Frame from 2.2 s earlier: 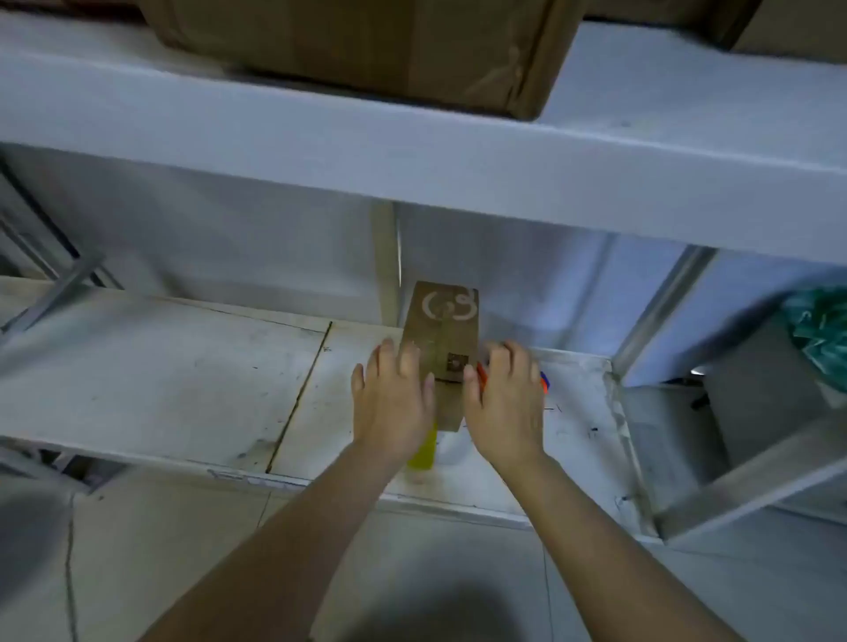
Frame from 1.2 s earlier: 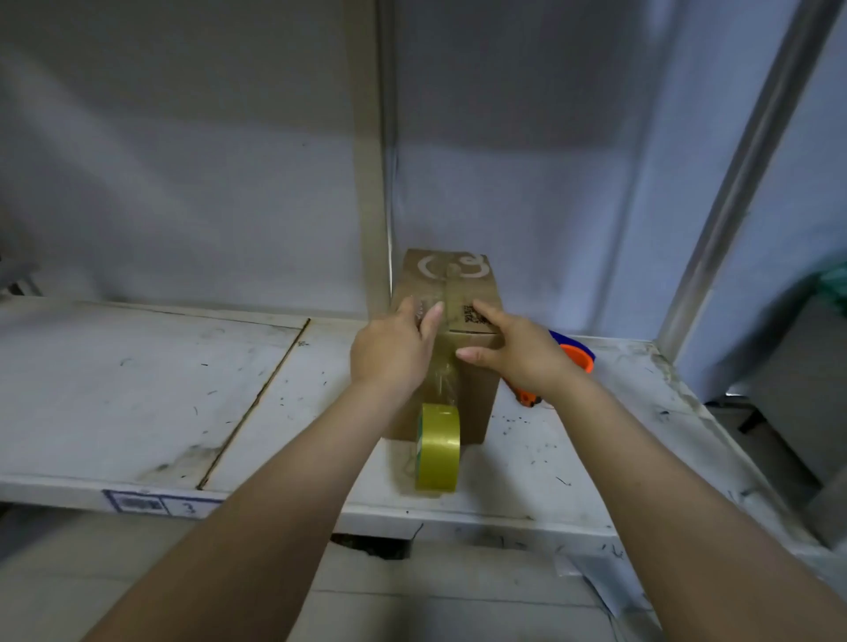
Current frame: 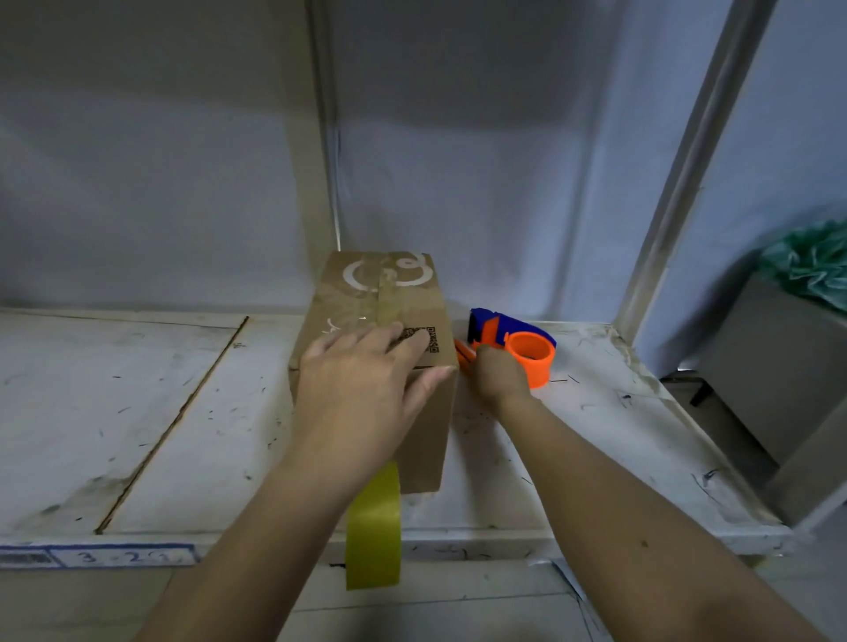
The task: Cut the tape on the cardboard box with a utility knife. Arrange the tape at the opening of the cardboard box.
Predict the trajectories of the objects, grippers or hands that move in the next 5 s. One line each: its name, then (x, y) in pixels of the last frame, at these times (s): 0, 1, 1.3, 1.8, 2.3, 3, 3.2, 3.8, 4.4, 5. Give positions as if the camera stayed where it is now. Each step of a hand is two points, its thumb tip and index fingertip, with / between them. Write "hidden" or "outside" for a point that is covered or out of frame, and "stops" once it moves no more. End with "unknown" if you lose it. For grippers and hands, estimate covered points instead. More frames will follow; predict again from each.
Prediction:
brown cardboard box: (381, 360) (376, 386) (380, 404) stops
yellow tape roll: (373, 526) (373, 526) (370, 526) (376, 522) (370, 522) (365, 515) (367, 518) (355, 525) (160, 497) (189, 484)
orange utility knife: (467, 357) (498, 334) (484, 328) (429, 378) (440, 449) (467, 445) (481, 447) (495, 400) (498, 445) (490, 441)
left hand: (441, 367)/(414, 351) (415, 378)/(412, 330) (346, 440)/(310, 438) (392, 460)/(385, 459) (394, 431)/(383, 449) (386, 428)/(374, 439) (389, 428)/(376, 440) (387, 442)/(367, 447) (244, 458)/(239, 448) (271, 463)/(260, 455)
right hand: (479, 359)/(471, 352) (495, 351)/(482, 337) (491, 340)/(475, 326) (450, 385)/(445, 384) (462, 454)/(451, 417) (487, 448)/(481, 413) (499, 449)/(492, 416) (512, 408)/(499, 387) (504, 436)/(496, 450) (501, 442)/(513, 453)

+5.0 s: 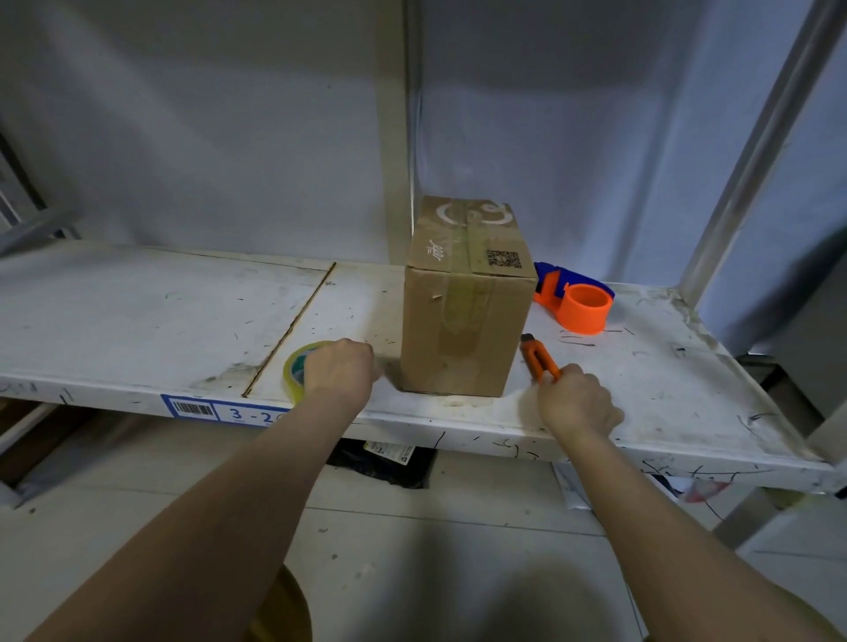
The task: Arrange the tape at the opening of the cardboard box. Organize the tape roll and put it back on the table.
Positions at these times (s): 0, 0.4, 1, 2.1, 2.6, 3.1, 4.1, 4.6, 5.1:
brown cardboard box: (466, 294) (466, 294) (466, 294) (459, 292) (462, 294) (461, 284) (464, 266) stops
yellow tape roll: (304, 371) (317, 369) (320, 375) (320, 375) (320, 375) (320, 375) (320, 375) (305, 382) (419, 364)
orange utility knife: (544, 365) (544, 371) hidden (557, 394) stops
left hand: (362, 365)/(353, 360) (369, 371)/(361, 324) (429, 267)/(390, 240) (437, 335)/(425, 253) (455, 292)/(426, 255) (446, 318)/(423, 245) (398, 317)/(367, 274) (345, 370)/(330, 323) (425, 339)/(391, 322)
right hand: (554, 369)/(564, 381) (568, 364)/(580, 370) (484, 275)/(526, 234) (440, 324)/(510, 266) (475, 283)/(508, 267) (459, 322)/(504, 255) (489, 309)/(506, 260) (469, 349)/(472, 317) (478, 314)/(461, 321)

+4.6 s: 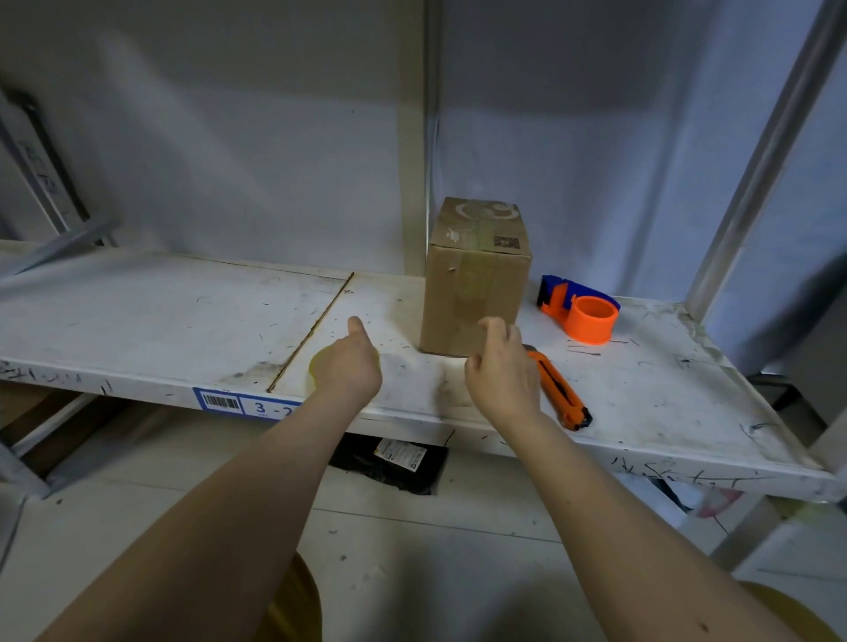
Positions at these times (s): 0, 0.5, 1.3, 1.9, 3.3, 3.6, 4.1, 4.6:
yellow tape roll: (331, 371) (434, 354) (442, 344) (454, 340) (450, 351) (456, 347) (463, 349) (463, 331)
left hand: (362, 369)/(350, 325) (438, 340)/(407, 325) (452, 330)/(431, 310) (462, 357)/(457, 332) (462, 342)/(456, 331) (462, 354)/(457, 334) (466, 354)/(464, 335) (466, 341)/(463, 324)
right hand: (479, 352)/(482, 322) (487, 319)/(472, 325) (466, 309)/(455, 302) (474, 314)/(478, 285) (465, 327)/(456, 307) (465, 323)/(465, 301) (471, 327)/(474, 317) (473, 315)/(475, 298)

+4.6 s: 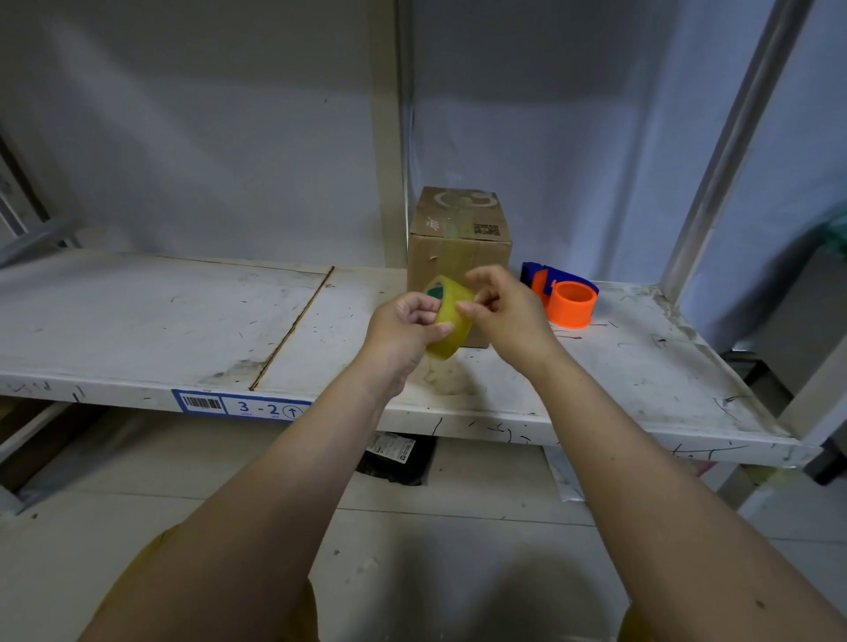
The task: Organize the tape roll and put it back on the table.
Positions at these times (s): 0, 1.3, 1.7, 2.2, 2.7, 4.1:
yellow tape roll: (446, 316) (444, 331) (448, 334) (439, 358) (452, 355) (446, 357)
left hand: (450, 329)/(446, 312) (447, 335)/(445, 321) (452, 339)/(450, 323) (447, 331)/(427, 312) (453, 297)/(457, 303) (448, 285)/(459, 301)
right hand: (456, 303)/(457, 286) (457, 309)/(451, 302) (465, 301)/(464, 309) (458, 299)/(454, 304) (465, 268)/(463, 261) (455, 294)/(450, 282)

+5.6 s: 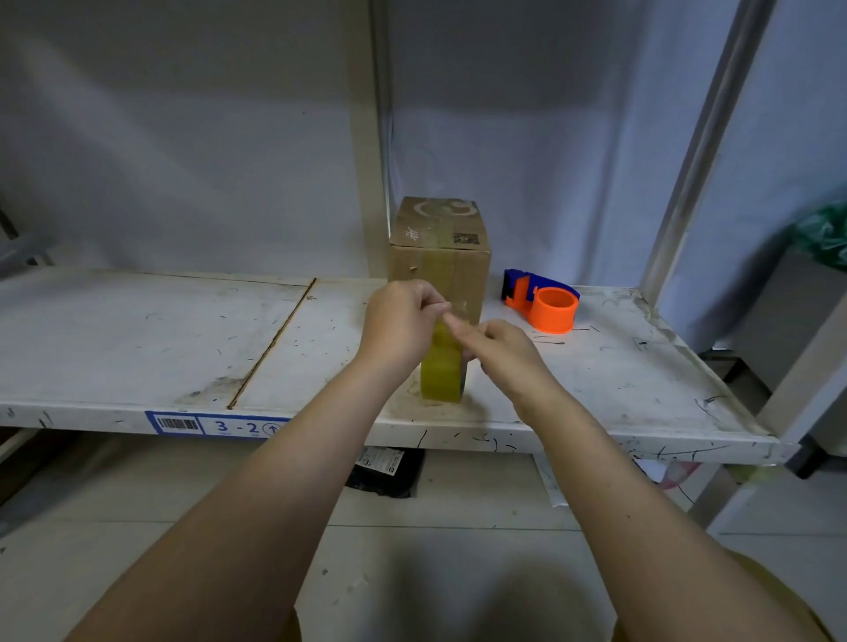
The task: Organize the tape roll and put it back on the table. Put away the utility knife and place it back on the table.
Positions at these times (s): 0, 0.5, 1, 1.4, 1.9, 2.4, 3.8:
yellow tape roll: (443, 363) (552, 329) (625, 293) (602, 305) stops
orange utility knife: (530, 384) (530, 384) (530, 384) (530, 384) (530, 384) (520, 349) (518, 336)
left hand: (447, 297)/(447, 307) (540, 296)/(506, 265) (549, 317)/(544, 304) (538, 317)/(537, 306) (514, 334)/(520, 323) (482, 363)/(490, 350) (496, 343)/(515, 325)
right hand: (448, 312)/(459, 346) (551, 321)/(561, 340) (630, 310)/(627, 306) (612, 320)/(602, 316) (554, 332)/(567, 343) (511, 361)/(528, 378) (516, 334)/(502, 340)

